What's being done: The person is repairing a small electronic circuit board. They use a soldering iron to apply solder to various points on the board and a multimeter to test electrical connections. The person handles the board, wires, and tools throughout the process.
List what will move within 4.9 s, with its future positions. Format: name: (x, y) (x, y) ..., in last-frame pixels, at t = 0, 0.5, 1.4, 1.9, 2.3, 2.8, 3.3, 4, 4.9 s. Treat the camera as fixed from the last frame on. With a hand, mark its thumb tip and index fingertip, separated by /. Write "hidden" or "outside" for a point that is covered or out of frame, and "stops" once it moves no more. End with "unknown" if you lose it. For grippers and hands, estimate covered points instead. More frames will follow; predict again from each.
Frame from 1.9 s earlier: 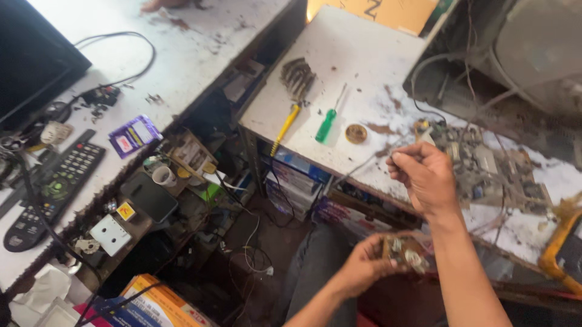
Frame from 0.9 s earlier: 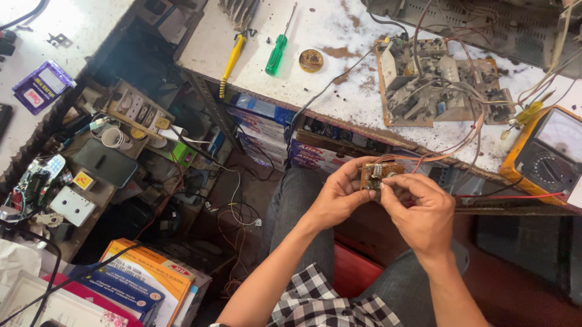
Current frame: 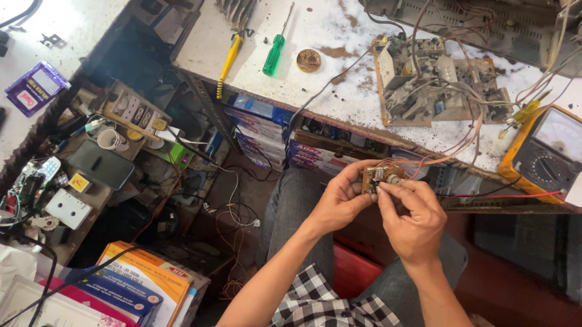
small circuit board with green underside: (382, 178) (383, 179) (387, 181) (386, 181) (385, 180) (383, 181) (375, 182) (370, 187) (383, 179)
left hand: (375, 197)/(378, 163) (376, 198)/(381, 164) (375, 199)/(382, 166) (374, 198)/(382, 166) (375, 198)/(382, 166) (375, 197)/(378, 164) (366, 193)/(372, 167) (361, 196)/(368, 171) (367, 185)/(363, 149)
right hand: (382, 190)/(387, 182) (382, 191)/(387, 184) (382, 195)/(390, 188) (380, 194)/(386, 187) (379, 194)/(386, 189) (396, 188)/(399, 185) (378, 132)/(381, 128) (324, 77)/(322, 71) (391, 202)/(399, 172)

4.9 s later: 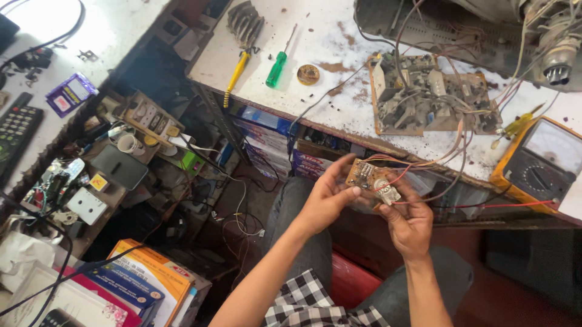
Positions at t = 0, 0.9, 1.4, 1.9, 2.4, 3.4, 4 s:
small circuit board with green underside: (375, 183) (384, 190) (388, 210) (404, 227) (427, 224) (446, 204) (418, 190)
yellow analog multimeter: (541, 164) (541, 164) (541, 164) (541, 164) (546, 161) outside outside
left hand: (359, 187)/(356, 154) (373, 203)/(371, 188) (394, 233)/(401, 226) (404, 210)/(407, 218) (427, 217)/(431, 218) (434, 174)/(455, 194) (415, 167)/(420, 179)
right hand: (383, 206)/(391, 177) (372, 195)/(400, 165) (383, 215)/(395, 188) (420, 225)/(420, 197) (499, 171)/outside (479, 211)/(482, 195) (445, 186)/(447, 175)

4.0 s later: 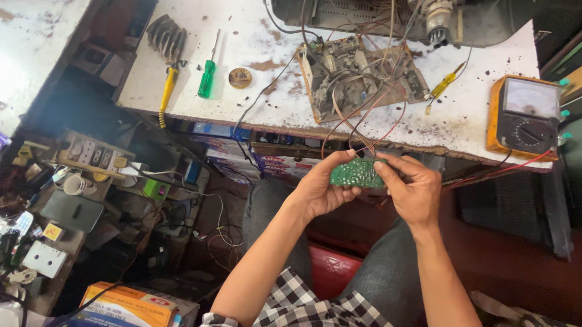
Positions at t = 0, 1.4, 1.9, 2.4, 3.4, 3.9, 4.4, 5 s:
small circuit board with green underside: (357, 174) (344, 174) hidden hidden (344, 190) stops
yellow soldering iron: (169, 87) (169, 87) (169, 87) (197, 96) (320, 141) (325, 141) (281, 96) (288, 96)
left hand: (349, 152)/(359, 162) (338, 155)/(348, 158) (308, 135)/(321, 137) unknown
right hand: (379, 165)/(379, 153) (357, 162)/(361, 151) (204, 136)/(177, 97) (185, 103)/(194, 100) (306, 129)/(307, 125) (309, 126)/(311, 123) (261, 85)/(267, 87) (270, 81)/(274, 86)

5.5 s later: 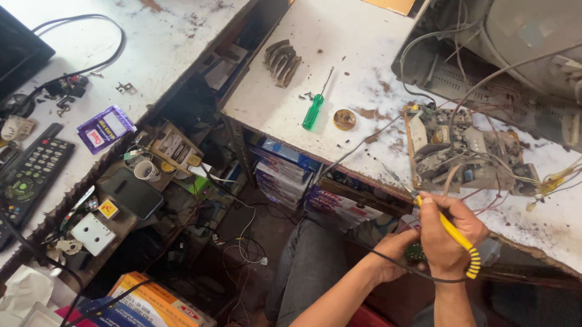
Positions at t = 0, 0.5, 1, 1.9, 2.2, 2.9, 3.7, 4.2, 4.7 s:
yellow soldering iron: (440, 218) (433, 216) (432, 215) (430, 213) (431, 211) (427, 207) (422, 201) stops
right hand: (430, 197)/(429, 192) (423, 199)/(422, 193) (423, 196)/(421, 190) (420, 194)/(417, 189) (420, 192)/(418, 186) (416, 189)/(414, 184) (412, 184)/(409, 179) stops

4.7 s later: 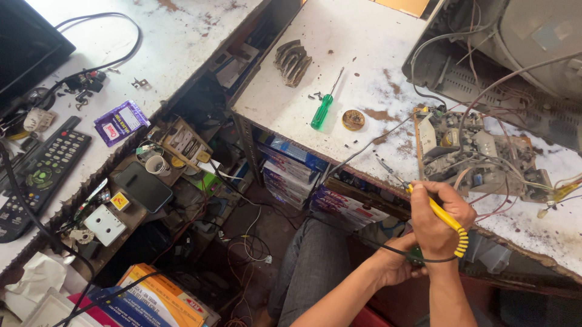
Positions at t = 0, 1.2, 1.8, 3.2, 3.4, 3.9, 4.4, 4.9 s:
small circuit board with green underside: (416, 256) (421, 214) (421, 213) (417, 210) stops
yellow soldering iron: (432, 203) (518, 310) (498, 296) (492, 288) stops
left hand: (424, 231)/(431, 241) (417, 194)/(421, 200) (416, 195)/(419, 200) (411, 192)/(414, 198) stops
right hand: (421, 184)/(419, 180) (544, 314)/(521, 298) (497, 280)/(491, 277) (487, 272)/(482, 269) stops

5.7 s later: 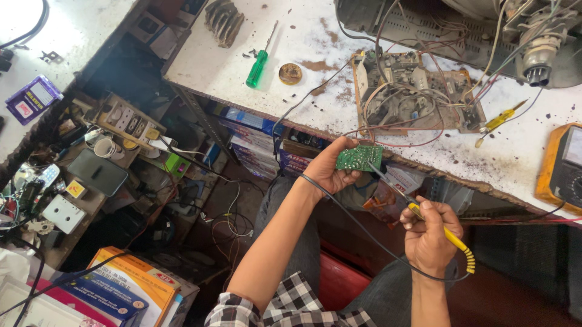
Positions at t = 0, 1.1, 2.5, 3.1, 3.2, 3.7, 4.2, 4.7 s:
yellow soldering iron: (431, 221) (436, 222) (373, 157) (373, 158) (374, 157) (376, 155) (381, 154) (391, 162)
left hand: (351, 140)/(356, 147) (354, 142)/(359, 146) (357, 144)/(364, 155) (356, 145)/(364, 157) (358, 146)/(365, 157) stops
right hand: (427, 205)/(422, 204) (435, 204)/(431, 203) (358, 138)/(358, 143) (357, 138)/(357, 143) (360, 137)/(360, 142) (361, 136)/(363, 139) (369, 133)/(371, 138) (380, 140)/(380, 145)

